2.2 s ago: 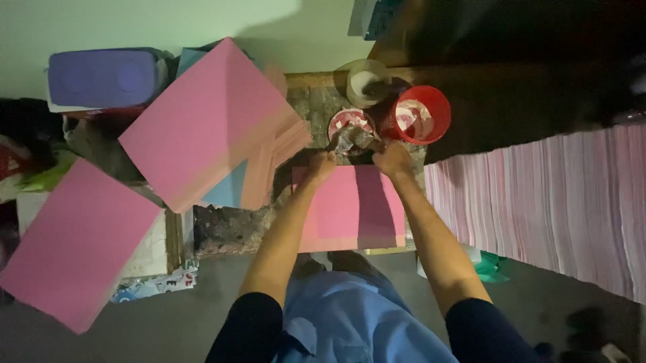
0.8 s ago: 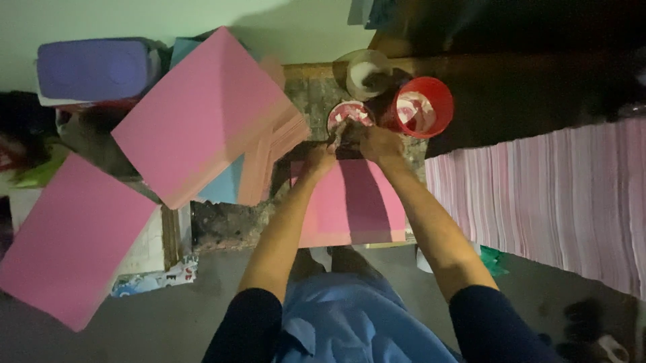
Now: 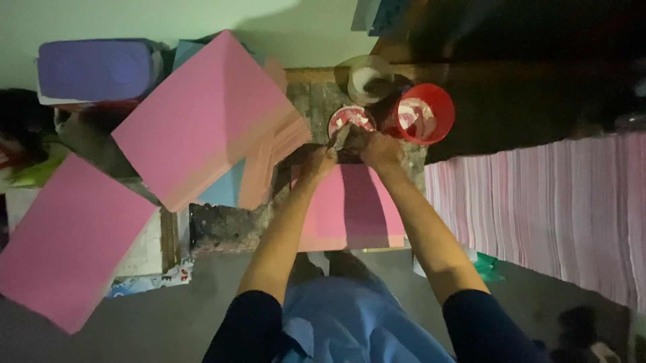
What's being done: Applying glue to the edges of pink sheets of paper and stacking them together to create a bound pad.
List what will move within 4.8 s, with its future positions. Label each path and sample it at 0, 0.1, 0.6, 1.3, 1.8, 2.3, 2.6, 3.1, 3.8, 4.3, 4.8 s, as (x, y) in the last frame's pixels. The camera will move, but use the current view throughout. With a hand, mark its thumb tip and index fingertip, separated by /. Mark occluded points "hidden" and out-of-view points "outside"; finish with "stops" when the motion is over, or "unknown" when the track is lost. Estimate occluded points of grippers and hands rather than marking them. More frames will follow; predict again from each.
wooden-handled glue brush: (361, 142) (359, 142) (364, 147) (368, 146) (371, 146) (373, 143) (376, 141) (373, 150) (378, 144) (358, 140) (361, 134)
right hand: (366, 146)/(367, 144) (359, 145)/(357, 138) (366, 150)/(366, 149) (375, 149)/(373, 152) (380, 150)/(380, 153) (384, 151)/(382, 155) (377, 147)/(379, 145) (374, 168)/(376, 156) (383, 155)/(384, 156) (361, 142)/(366, 142) (363, 144)/(369, 143)

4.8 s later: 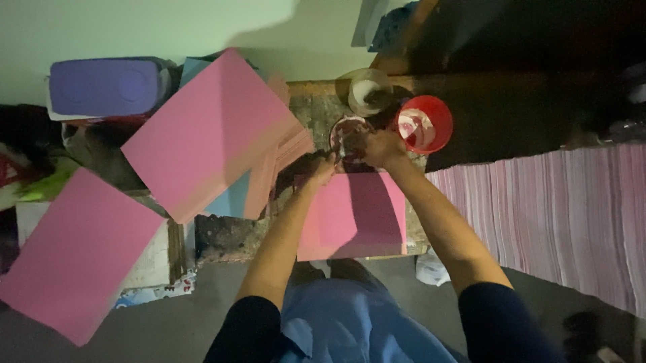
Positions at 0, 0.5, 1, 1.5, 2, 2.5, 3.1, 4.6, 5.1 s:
wooden-handled glue brush: (363, 144) (361, 151) (374, 161) (369, 153) (375, 157) (384, 185) (326, 262) stops
left hand: (331, 154)/(336, 172) (332, 156)/(336, 171) (333, 154)/(335, 170) (331, 154)/(333, 170) (331, 150)/(324, 155) (333, 171)/(333, 156) (303, 212)/(297, 200) (307, 222)/(315, 209) (307, 228)/(313, 215)
right hand: (366, 154)/(372, 153) (366, 157)/(369, 161) (369, 160)/(374, 162) (367, 150)/(376, 157) (372, 156)/(375, 155) (382, 190)/(389, 179) (328, 265)/(332, 262) (332, 262)/(337, 262) (325, 261)/(336, 246)

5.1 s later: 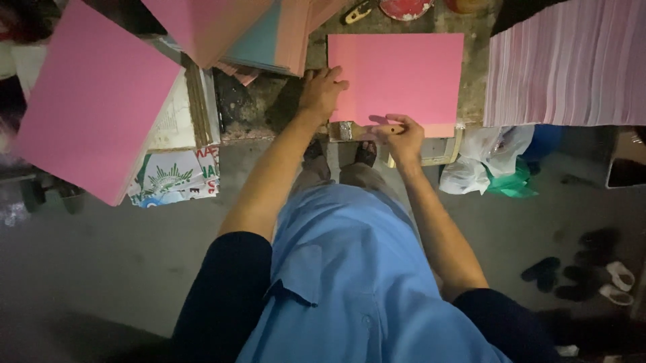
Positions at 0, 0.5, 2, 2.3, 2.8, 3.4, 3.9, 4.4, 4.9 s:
wooden-handled glue brush: (366, 131) (363, 132) (410, 135) (461, 138) (444, 136) (430, 137) (450, 137) (463, 131) (437, 127)
left hand: (339, 105)/(347, 87) (335, 91)/(342, 87) (339, 91)/(341, 88) (341, 88)/(340, 89) (336, 101)/(343, 89) (392, 89)/(421, 110) (391, 90)/(423, 101) (392, 92)/(426, 91) (390, 95)/(423, 82)
right hand: (364, 129)/(377, 112) (374, 131)/(376, 130) (417, 128)/(426, 128) (469, 139)/(467, 138) (455, 132)/(461, 134) (439, 135)/(444, 134) (457, 134)/(461, 134) (475, 128)/(479, 130) (434, 140)/(432, 140)

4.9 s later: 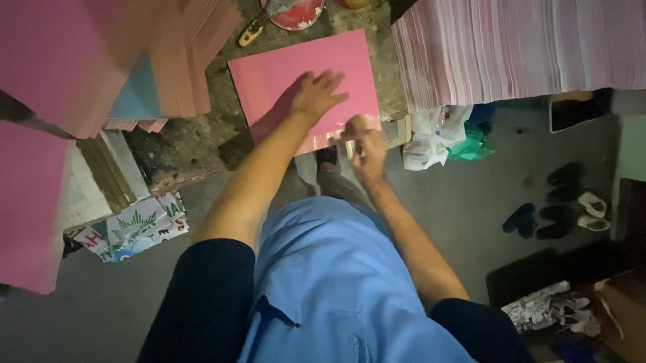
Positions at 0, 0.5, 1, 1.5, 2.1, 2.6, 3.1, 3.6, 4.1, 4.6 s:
wooden-handled glue brush: (353, 131) (403, 124) (365, 133) (320, 143) (360, 136) (265, 159) (287, 149) (349, 134) (364, 130) (301, 144)
left hand: (307, 105)/(336, 85) (277, 128)/(294, 90) (276, 128)/(285, 91) (263, 131)/(272, 98) (252, 137)/(271, 101) (245, 118)/(272, 100) (271, 103)/(257, 79) (270, 101)/(261, 81) (252, 110)/(269, 105) (268, 101)/(259, 80)
right hand: (352, 145)/(353, 144) (412, 127)/(407, 132) (376, 132)/(379, 128) (331, 162)/(324, 165) (366, 146)/(359, 141) (272, 158)/(269, 157) (295, 144)/(301, 145) (359, 150)/(355, 132) (381, 124)/(385, 121) (303, 164)/(302, 160)

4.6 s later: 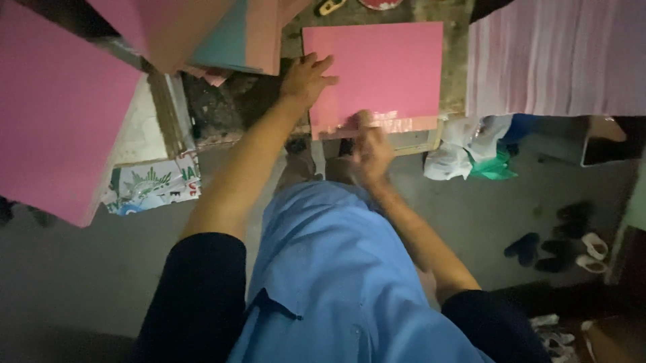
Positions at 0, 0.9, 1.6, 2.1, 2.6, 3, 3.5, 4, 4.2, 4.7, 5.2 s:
wooden-handled glue brush: (365, 126) (381, 133) (376, 124) (404, 126) (460, 118) (416, 22) (421, 1) stops
left hand: (338, 77)/(331, 55) (318, 88)/(330, 83) (332, 85)/(335, 80) (332, 86)/(335, 82) (320, 97)/(333, 84) (324, 121)/(331, 99) (350, 131)/(353, 102) (327, 137)/(311, 129) (327, 138)/(312, 127) (332, 140)/(316, 131) (334, 143)/(317, 133)
right hand: (361, 147)/(362, 142) (394, 130)/(399, 129) (388, 121)/(393, 121) (418, 119)/(424, 121) (479, 117)/(488, 117) (444, 17)/(450, 22) (442, 77)/(445, 73) (430, 136)/(435, 121) stops

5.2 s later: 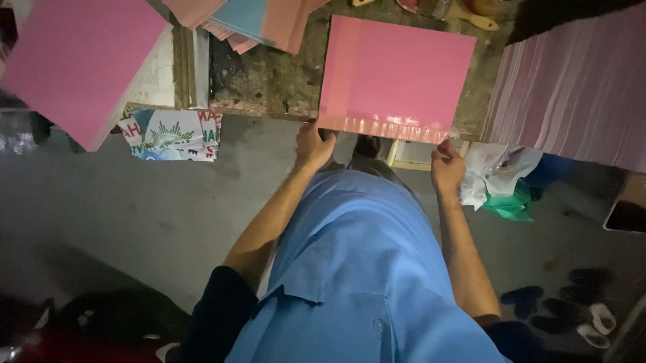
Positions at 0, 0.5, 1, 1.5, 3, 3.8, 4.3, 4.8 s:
left hand: (333, 135)/(321, 122) (333, 134)/(319, 118) (343, 135)/(325, 114) (383, 137)/(384, 111) (433, 149)/(441, 129) stops

